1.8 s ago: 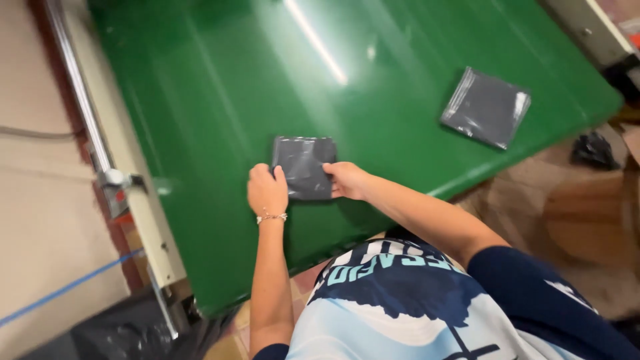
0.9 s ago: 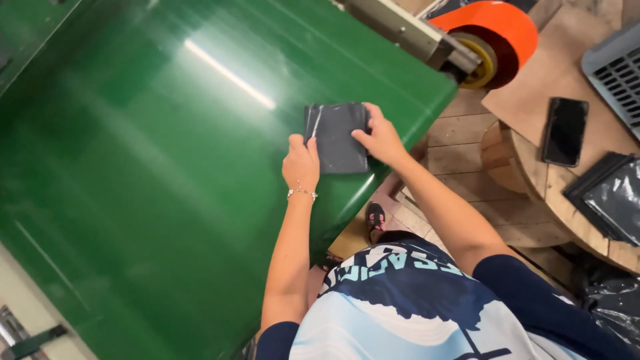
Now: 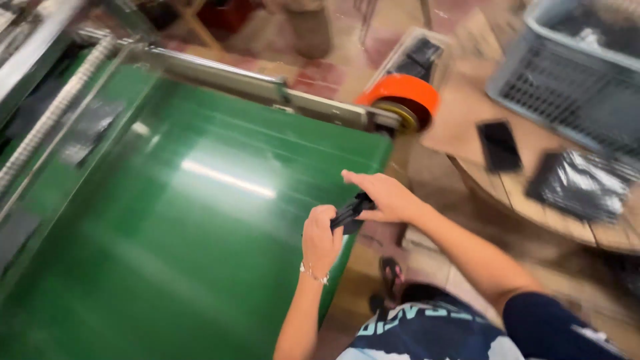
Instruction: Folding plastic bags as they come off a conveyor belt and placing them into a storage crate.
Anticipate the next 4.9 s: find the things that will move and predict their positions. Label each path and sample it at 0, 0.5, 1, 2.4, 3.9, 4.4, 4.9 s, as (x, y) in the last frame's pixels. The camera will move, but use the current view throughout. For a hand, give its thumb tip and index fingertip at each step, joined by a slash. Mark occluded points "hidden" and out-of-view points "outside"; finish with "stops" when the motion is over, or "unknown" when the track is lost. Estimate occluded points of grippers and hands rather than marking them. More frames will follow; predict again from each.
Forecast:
folded black plastic bag: (350, 212) (482, 232) (583, 183) (582, 184) (594, 16) (580, 39) hidden
folded black plastic bag: (352, 215) (485, 218) hidden hidden hidden hidden hidden
stack of folded black bags: (580, 185) (580, 185) (580, 185) (581, 186) (597, 17) (582, 39) hidden
left hand: (338, 219)/(335, 214) (464, 219)/(442, 207) (558, 174)/(545, 175) (588, 165)/(543, 156) unknown
right hand: (352, 217)/(346, 174) (510, 225)/(512, 224) (620, 182)/(622, 186) (596, 185)/(600, 187) (618, 2)/outside (587, 40)/(570, 19) unknown

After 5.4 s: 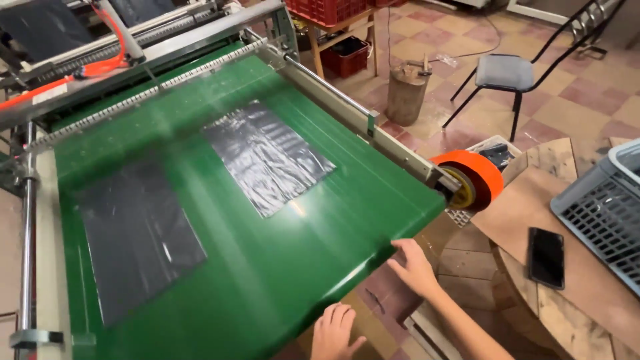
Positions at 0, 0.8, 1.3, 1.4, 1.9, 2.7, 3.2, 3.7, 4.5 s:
black plastic bag: (268, 157) (299, 202) (304, 202) (305, 200) (311, 221) (307, 215) (316, 231) (313, 234) (332, 239)
left hand: (365, 339)/(353, 311) (347, 287)/(333, 263) (322, 289)/(320, 286) (310, 287)/(310, 280) (265, 211)/(261, 212) (306, 215)/(306, 214) (253, 253)/(279, 245) (334, 242)/(319, 223) (312, 244)/(320, 254)
right hand: (391, 259)/(392, 242) (374, 227)/(386, 226) (388, 214)/(378, 218) (401, 215)/(383, 221) (332, 186)/(340, 184) (322, 182)/(323, 174) (367, 225)/(364, 223) (308, 240)/(304, 218) (346, 270)/(339, 265)

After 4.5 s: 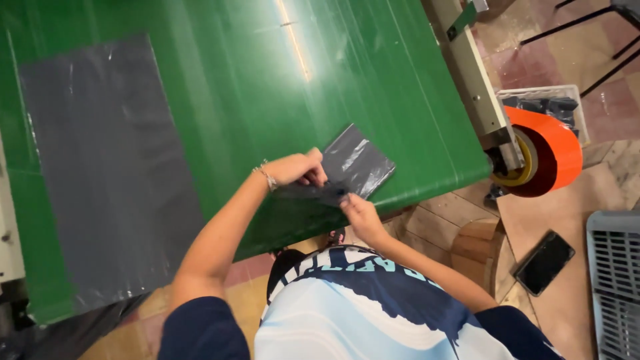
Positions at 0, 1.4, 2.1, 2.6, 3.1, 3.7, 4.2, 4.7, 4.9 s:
black plastic bag: (108, 172) (86, 137) (133, 109) (107, 133) (109, 131) (148, 166) (160, 151) (195, 163) (293, 157)
left hand: (318, 162)/(322, 175) (48, 202)/(46, 195) (50, 81)/(34, 76) (7, 117)/(69, 114) (77, 176)/(67, 163) (106, 154)/(133, 177) (125, 137)/(113, 140) (160, 159)/(154, 155) (263, 141)/(253, 138)
right hand: (344, 202)/(338, 193) (157, 199)/(155, 170) (148, 53)/(149, 30) (148, 112)/(136, 108) (152, 146)/(139, 136) (155, 202)/(140, 195) (175, 158)/(175, 156) (207, 176)/(233, 151) (304, 172)/(330, 147)

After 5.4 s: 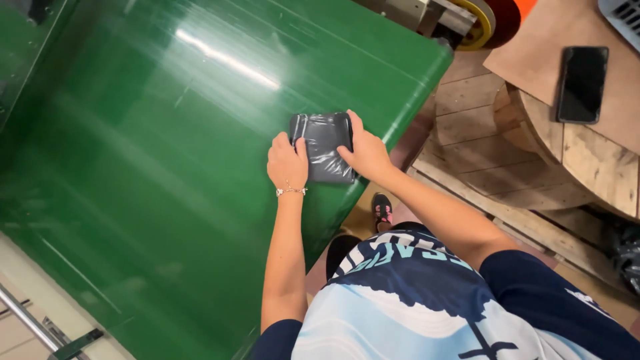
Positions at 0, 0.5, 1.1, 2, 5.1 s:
black plastic bag: (332, 153) (340, 160) (394, 165) hidden hidden
black plastic bag: (324, 147) (340, 155) (395, 176) (624, 151) (619, 146)
left hand: (302, 139)/(288, 139) (329, 146)/(319, 135) (373, 180)/(365, 159) (458, 214)/(459, 214) unknown
right hand: (339, 151)/(350, 113) (345, 159)/(351, 104) (419, 163)/(418, 152) outside (328, 194)/(320, 190)

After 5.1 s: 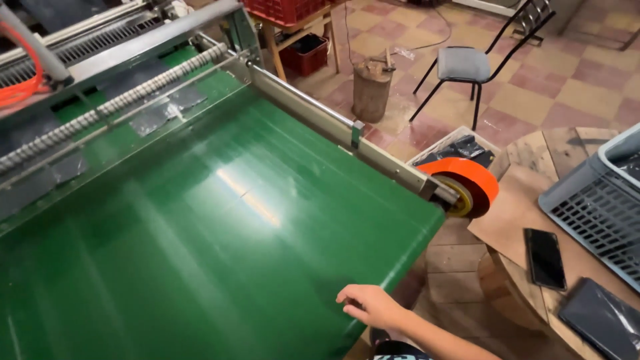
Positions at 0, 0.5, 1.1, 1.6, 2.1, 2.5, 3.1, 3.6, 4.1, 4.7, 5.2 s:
black plastic bag: (160, 98) (160, 98) (160, 98) (160, 98) (160, 98) (258, 216) (277, 241) (280, 239) (293, 232) stops
right hand: (346, 308)/(339, 302) (363, 273)/(356, 268) (369, 249)/(362, 243) (368, 245)/(363, 236) (360, 232)/(358, 225) (361, 229)/(368, 217) (374, 252)/(387, 234) (368, 228)/(361, 206) (391, 237)/(368, 233) (305, 192)/(302, 176) (299, 195)/(298, 187)

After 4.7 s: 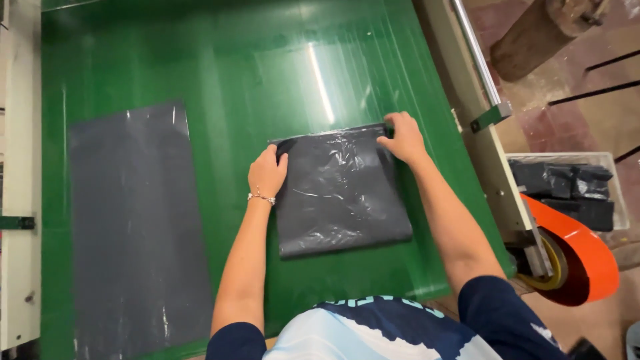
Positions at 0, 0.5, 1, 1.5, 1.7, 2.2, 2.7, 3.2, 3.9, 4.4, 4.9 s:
black plastic bag: (340, 190) (336, 189) (329, 219) (338, 235) (341, 230) (343, 230) (371, 230) (365, 228) stops
left hand: (286, 156)/(278, 154) (289, 155)/(269, 153) (255, 190)/(287, 193) (347, 225)/(341, 199) (340, 231)/(315, 200) (311, 266)/(307, 264) (344, 219)/(332, 222) (300, 274)/(281, 260) (197, 321)/(183, 311) (205, 338)/(185, 313) (187, 333)/(169, 312)
right hand: (377, 141)/(386, 120) (368, 140)/(373, 130) (388, 223)/(386, 223) (324, 235)/(327, 200) (327, 229)/(341, 192) (323, 276)/(315, 247) (386, 236)/(381, 233) (362, 281)/(359, 270) (193, 306)/(185, 276) (200, 306)/(188, 274) (182, 292)/(159, 284)

